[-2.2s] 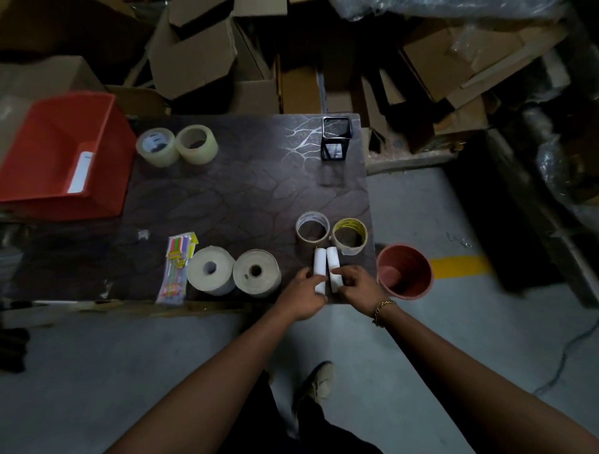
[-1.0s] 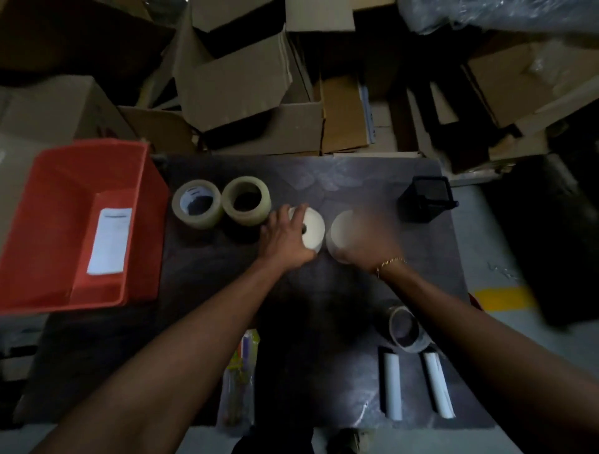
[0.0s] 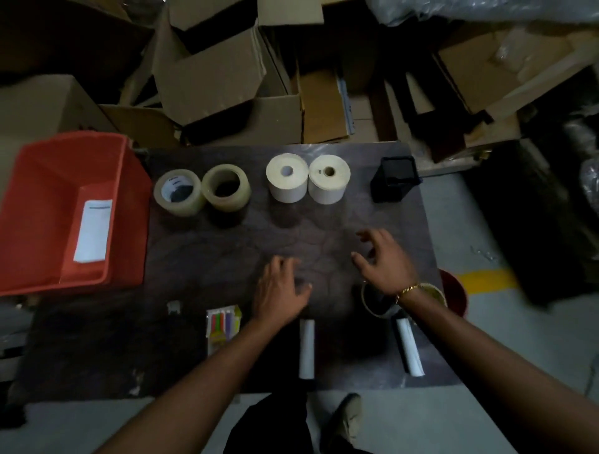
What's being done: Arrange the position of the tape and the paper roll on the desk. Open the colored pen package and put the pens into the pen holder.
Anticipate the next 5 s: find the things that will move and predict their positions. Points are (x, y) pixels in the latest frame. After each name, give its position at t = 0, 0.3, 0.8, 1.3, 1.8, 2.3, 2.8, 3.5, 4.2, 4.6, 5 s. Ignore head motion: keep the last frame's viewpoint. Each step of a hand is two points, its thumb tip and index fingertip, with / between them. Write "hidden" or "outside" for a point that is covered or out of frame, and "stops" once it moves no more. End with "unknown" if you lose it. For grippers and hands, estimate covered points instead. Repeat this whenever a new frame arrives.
slim rolled white paper: (307, 348) (299, 356) (389, 345) (380, 350) stops
slim rolled white paper: (410, 347) (421, 361) (423, 360) (410, 346) stops
plastic pen package: (222, 344) (222, 344) (222, 344) (222, 344) (223, 344) (229, 343) (222, 303) (233, 250) (249, 225) stops
bunch of colored pens with green pen: hidden hidden hidden hidden hidden hidden (208, 309) hidden hidden (288, 311) (288, 318)
left hand: (310, 286)/(297, 262) (312, 363)/(283, 328) (393, 357)/(377, 320) (367, 368)/(348, 333) (225, 363)/(224, 347) (227, 351)/(228, 340) (204, 310)/(212, 294) (259, 259)/(258, 231) (281, 255)/(286, 225) (275, 251)/(285, 233) (273, 254)/(288, 232)
right hand: (352, 254)/(357, 236) (396, 338)/(397, 320) (440, 400)/(438, 382) (408, 388)/(404, 365) (249, 383)/(246, 370) (239, 364)/(230, 356) (240, 314)/(222, 311) (270, 307)/(261, 286) (289, 312)/(274, 293) (284, 318)/(263, 299) (274, 315)/(264, 301)

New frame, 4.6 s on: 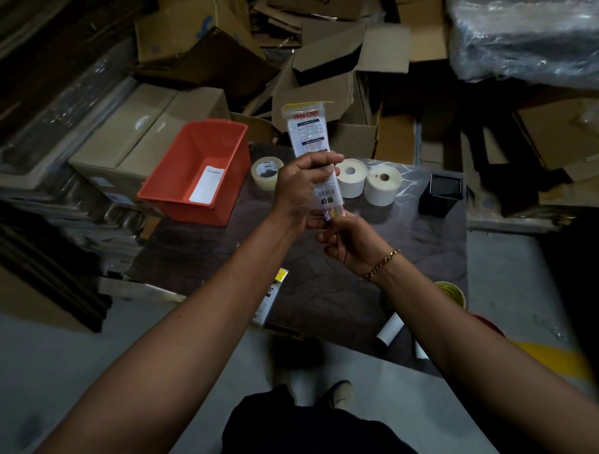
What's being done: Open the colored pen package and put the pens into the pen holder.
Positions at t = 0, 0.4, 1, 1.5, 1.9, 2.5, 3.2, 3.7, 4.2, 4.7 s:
plastic pen package: (314, 159) (318, 157) (344, 188) (367, 277) (366, 287) stops
plastic pen package with yellow flap: (271, 298) (271, 298) (271, 298) (271, 298) (271, 298) (271, 298) (271, 298) (271, 298) (272, 289) (279, 243)
bunch of colored pens with green pen: (328, 213) (327, 221) (368, 255) (408, 286) (380, 265) (437, 217) (446, 178) (439, 183) stops
left hand: (330, 174)/(339, 161) (329, 176)/(341, 163) (348, 205)/(360, 191) (365, 278)/(362, 276) (400, 233)/(396, 245) (420, 205)/(422, 226) (397, 187)/(396, 192) (286, 232)/(288, 233) (263, 286)/(265, 279) (280, 243)/(286, 226)
right hand: (324, 225)/(314, 212) (319, 217)/(314, 213) (354, 261)/(365, 273) (389, 285)/(398, 297) (359, 256)/(363, 258) (426, 197)/(423, 207) (443, 166)/(451, 170) (324, 240)/(323, 237) (272, 297)/(270, 284) (293, 260)/(292, 254)

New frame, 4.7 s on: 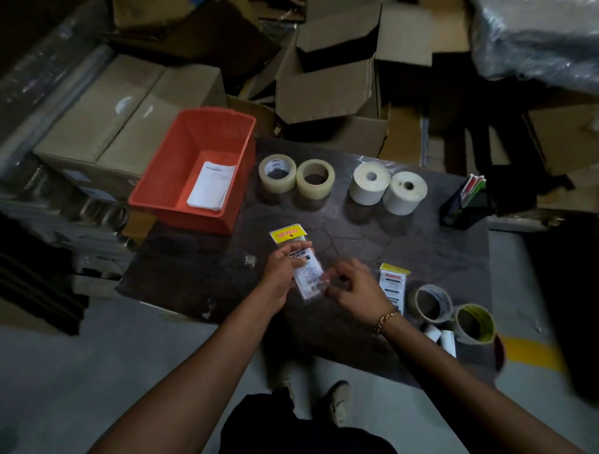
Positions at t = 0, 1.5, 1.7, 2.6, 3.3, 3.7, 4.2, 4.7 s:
plastic pen package with yellow flap: (300, 263) (408, 217) (415, 223) (397, 293) (402, 293) stops
bunch of colored pens with blue pen: hidden (413, 274) (421, 281) (468, 300) (467, 266) (499, 238) (493, 192) (465, 197)
left hand: (306, 267)/(313, 248) (417, 229)/(439, 213) (423, 233)/(440, 216) (391, 297)/(399, 297) (443, 266)/(448, 279) (477, 230)/(489, 237) (459, 191)/(461, 201) (438, 197)/(437, 202)
right hand: (325, 290)/(323, 282) (399, 278)/(409, 285) (406, 294)/(416, 297) (456, 285)/(458, 314) (463, 242)/(460, 254) (497, 225)/(497, 229) (488, 184)/(487, 189) (495, 188)/(495, 188)

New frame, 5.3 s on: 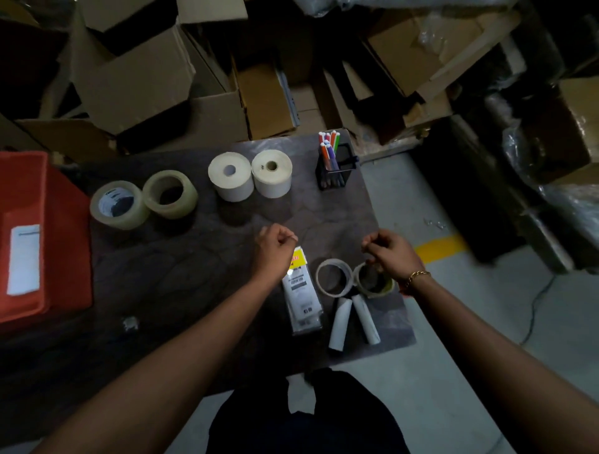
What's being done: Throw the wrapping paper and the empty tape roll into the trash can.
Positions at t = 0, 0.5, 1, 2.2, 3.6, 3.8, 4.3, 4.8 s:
slim rolled white paper: (341, 324) (341, 324) (329, 332) (338, 256) (409, 271) (403, 269) (419, 258) hidden
slim rolled white paper: (366, 319) (366, 319) (338, 318) (357, 268) (416, 274) (409, 269) (424, 257) hidden
plastic pen package: (306, 326) (306, 326) (309, 322) (339, 251) (410, 266) (404, 261) (424, 253) hidden
plastic pen package with yellow flap: (300, 286) (306, 300) (306, 318) (335, 239) (408, 265) (400, 261) (397, 266) (397, 266)
left hand: (294, 240)/(294, 238) (321, 311)/(316, 304) (337, 339)/(316, 330) (345, 267)/(345, 251) (410, 279)/(413, 272) (407, 277)/(406, 271) (435, 265)/(422, 265) (436, 267)/(429, 250)
right hand: (366, 246)/(364, 248) (382, 319)/(383, 322) (339, 336)/(334, 329) (353, 271)/(368, 264) (414, 275)/(411, 272) (408, 271)/(405, 269) (437, 268)/(433, 264) (429, 264)/(413, 249)

